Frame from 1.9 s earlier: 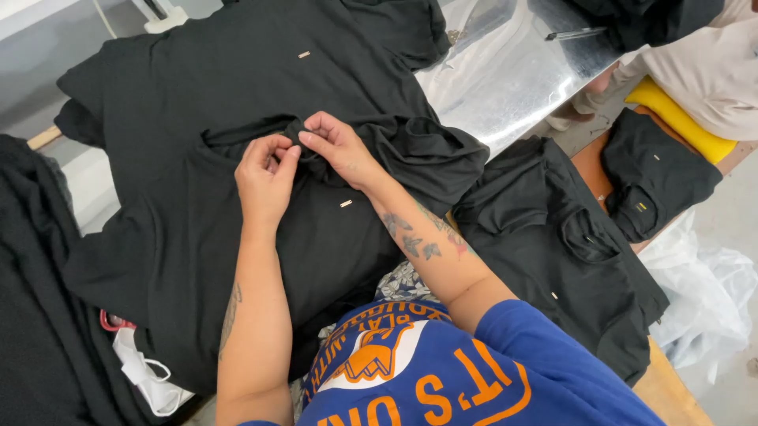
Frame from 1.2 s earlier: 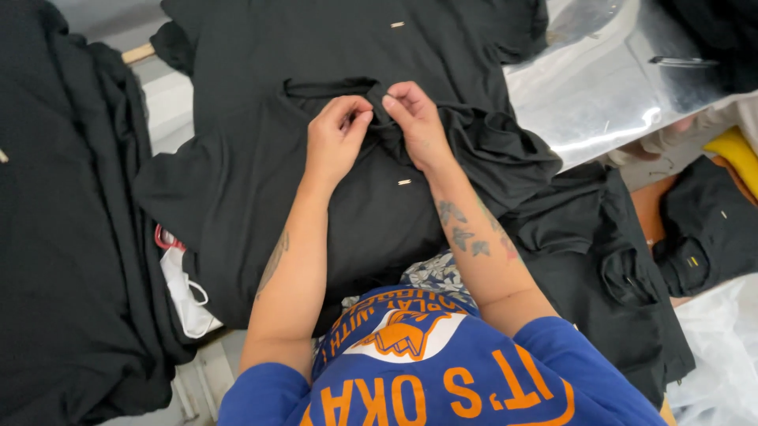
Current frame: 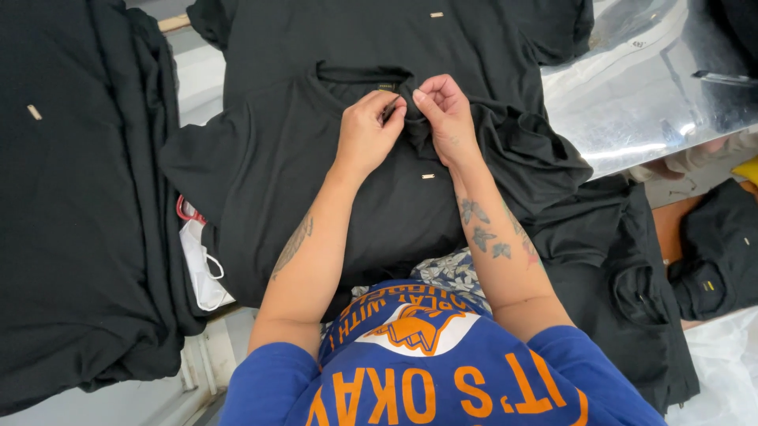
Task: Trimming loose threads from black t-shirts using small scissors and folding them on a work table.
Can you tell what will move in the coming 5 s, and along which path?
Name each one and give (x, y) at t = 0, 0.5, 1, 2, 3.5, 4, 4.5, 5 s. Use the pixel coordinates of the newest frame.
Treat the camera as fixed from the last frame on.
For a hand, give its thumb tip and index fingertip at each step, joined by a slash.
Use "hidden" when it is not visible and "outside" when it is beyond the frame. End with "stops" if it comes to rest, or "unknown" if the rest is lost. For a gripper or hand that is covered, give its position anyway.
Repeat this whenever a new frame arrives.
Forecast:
small thread snips: (388, 110) (385, 105) (389, 108) (393, 112) (389, 110) (383, 106) (368, 100) (377, 101)
left hand: (399, 109)/(401, 113) (397, 111)/(399, 115) (395, 104)/(397, 106) (393, 115)/(400, 103) (396, 103)/(402, 103) (395, 100)/(399, 100) (394, 93)/(399, 93) (405, 99)/(407, 97)

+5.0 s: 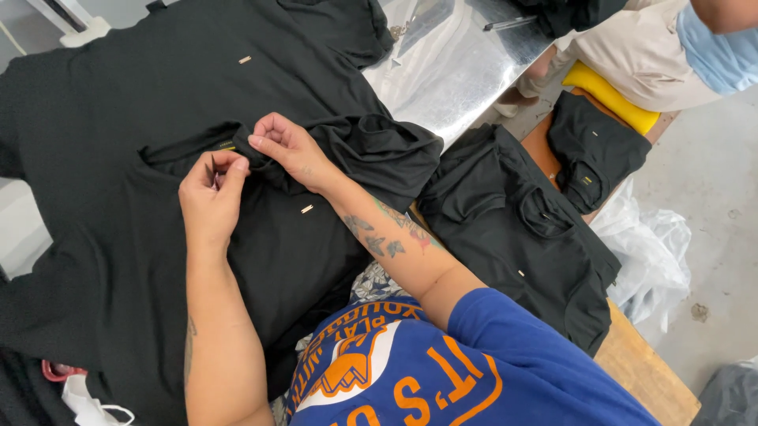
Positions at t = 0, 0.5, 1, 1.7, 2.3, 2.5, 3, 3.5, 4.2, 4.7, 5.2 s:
black t-shirt: (261, 243) (260, 242) (260, 241) (260, 242) (260, 242) (262, 239) (273, 233) stops
small thread snips: (213, 174) (224, 173) (220, 171) (222, 171) (223, 176) (224, 177) (224, 150) (248, 156) stops
left hand: (241, 159)/(242, 157) (242, 161)/(238, 162) (237, 161)/(236, 163) (235, 163)/(234, 165) (240, 162)/(238, 162) (238, 166)/(237, 164) (237, 157)/(227, 139) (254, 167)/(249, 158) stops
right hand: (254, 136)/(255, 134) (248, 141)/(251, 138) (249, 141)/(250, 137) (242, 158)/(247, 141) (248, 148)/(249, 135) (242, 161)/(244, 132) (271, 128)/(272, 121) (264, 129)/(268, 128) stops

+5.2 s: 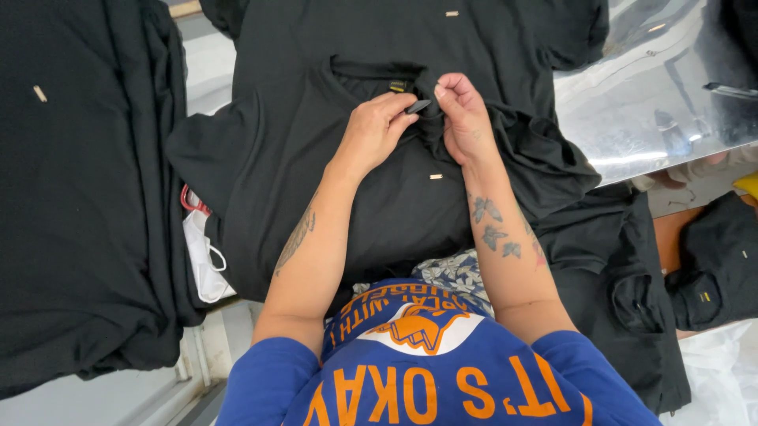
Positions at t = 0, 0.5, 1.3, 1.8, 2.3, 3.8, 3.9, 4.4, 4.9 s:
small thread snips: (416, 106) (410, 96) (364, 88) (390, 104) (396, 111) (322, 62) (314, 60) (277, 56) (269, 52)
left hand: (414, 116)/(417, 106) (409, 105)/(413, 94) (390, 78)/(400, 101) (411, 101)/(415, 101) (406, 107)/(406, 111) (343, 74)/(314, 42) (315, 72)/(322, 62) (314, 52)/(320, 37) (303, 43)/(305, 32)
right hand: (437, 88)/(441, 87) (436, 87)/(439, 87) (427, 91)/(436, 90) (428, 92)/(438, 91) (423, 93)/(436, 93) (446, 88)/(453, 88) (482, 71)/(474, 56) (503, 70)/(510, 57) (494, 73)/(504, 56)

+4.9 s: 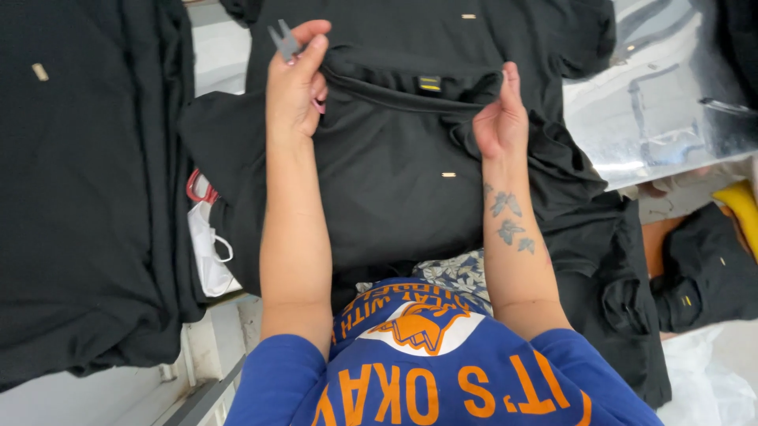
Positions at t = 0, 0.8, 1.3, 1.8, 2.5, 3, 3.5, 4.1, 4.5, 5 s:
black t-shirt: (397, 175) (397, 179) (398, 180) (398, 180) (397, 183) (399, 179) (395, 187) (444, 215) (469, 310) (475, 29)
small thread snips: (287, 44) (405, 97) (416, 104) (412, 106) (311, 194) (247, 250) (253, 264) (191, 223) (71, 205) outside
left hand: (323, 37)/(324, 27) (424, 90)/(429, 84) (432, 99)/(436, 101) (432, 100)/(434, 93) (400, 85)/(410, 78) (270, 244)/(244, 236) (272, 251)/(277, 242) (239, 218)/(215, 217) (110, 180)/(80, 177) (0, 6)/(9, 26)
right hand: (503, 78)/(513, 63) (462, 88)/(477, 71) (449, 92)/(463, 77) (448, 92)/(466, 79) (456, 96)/(471, 83) (544, 226)/(557, 220) (536, 217)/(526, 211) (636, 214)/(628, 193) outside (699, 165)/(718, 153)

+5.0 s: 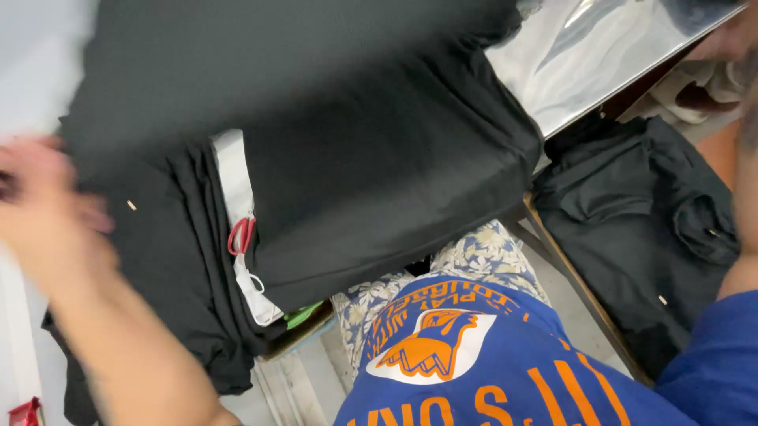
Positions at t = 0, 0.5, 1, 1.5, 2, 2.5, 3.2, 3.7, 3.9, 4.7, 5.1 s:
black t-shirt: (320, 59) (397, 185) (402, 180) (401, 178) (401, 182) (407, 200) (411, 197) (412, 201) stops
small thread snips: (6, 186) (154, 154) (249, 133) (316, 118) (320, 118) (406, 149) (394, 142) (411, 138) (412, 137) (406, 133) (416, 140)
left hand: (64, 169)/(72, 178) (290, 172)/(285, 155) (316, 112)/(316, 108) (318, 115)/(320, 112) (321, 116)/(320, 111) (416, 142)/(418, 129) (397, 149)/(394, 131) (407, 147)/(408, 130) (407, 145)/(408, 130) (407, 140)/(406, 121) (413, 144)/(410, 135)
right hand: (617, 60)/(628, 42) (432, 106)/(452, 65) (418, 63)/(423, 73) (436, 47)/(432, 38) (434, 78)/(426, 67) (435, 125)/(428, 113) (422, 143)/(420, 134) (421, 143)/(419, 134) (422, 142)/(419, 134) (424, 144)/(420, 136) (427, 146)/(421, 141)

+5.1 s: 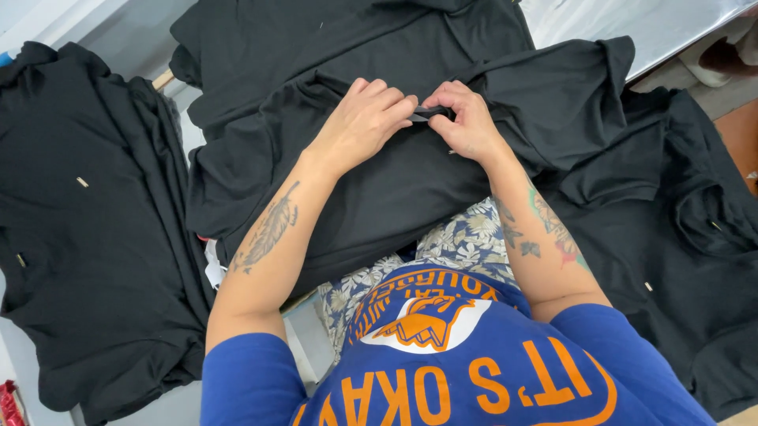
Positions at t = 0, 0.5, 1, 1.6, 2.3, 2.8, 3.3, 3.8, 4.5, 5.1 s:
black t-shirt: (410, 183) (411, 183) (410, 182) (393, 157) (389, 155) (375, 157) (384, 163) stops
small thread snips: (418, 115) (420, 113) (415, 112) (291, 68) (273, 78) (287, 71) hidden hidden (344, 79) (350, 75)
left hand: (414, 121)/(411, 107) (409, 112)/(405, 112) (405, 117)/(405, 111) (302, 72)/(299, 72) (290, 66)/(293, 83) (299, 65)/(306, 73) (317, 66)/(317, 69) (320, 67)/(323, 49) (348, 69)/(353, 70) (350, 87)/(344, 56)
right hand: (430, 118)/(423, 111) (433, 115)/(422, 110) (434, 114)/(423, 112) (415, 12)/(418, 12) (423, 9)/(443, 26) (362, 63)/(363, 60) (365, 42)/(368, 44) (368, 63)/(359, 28) (367, 76)/(352, 57) (367, 74)/(355, 56)

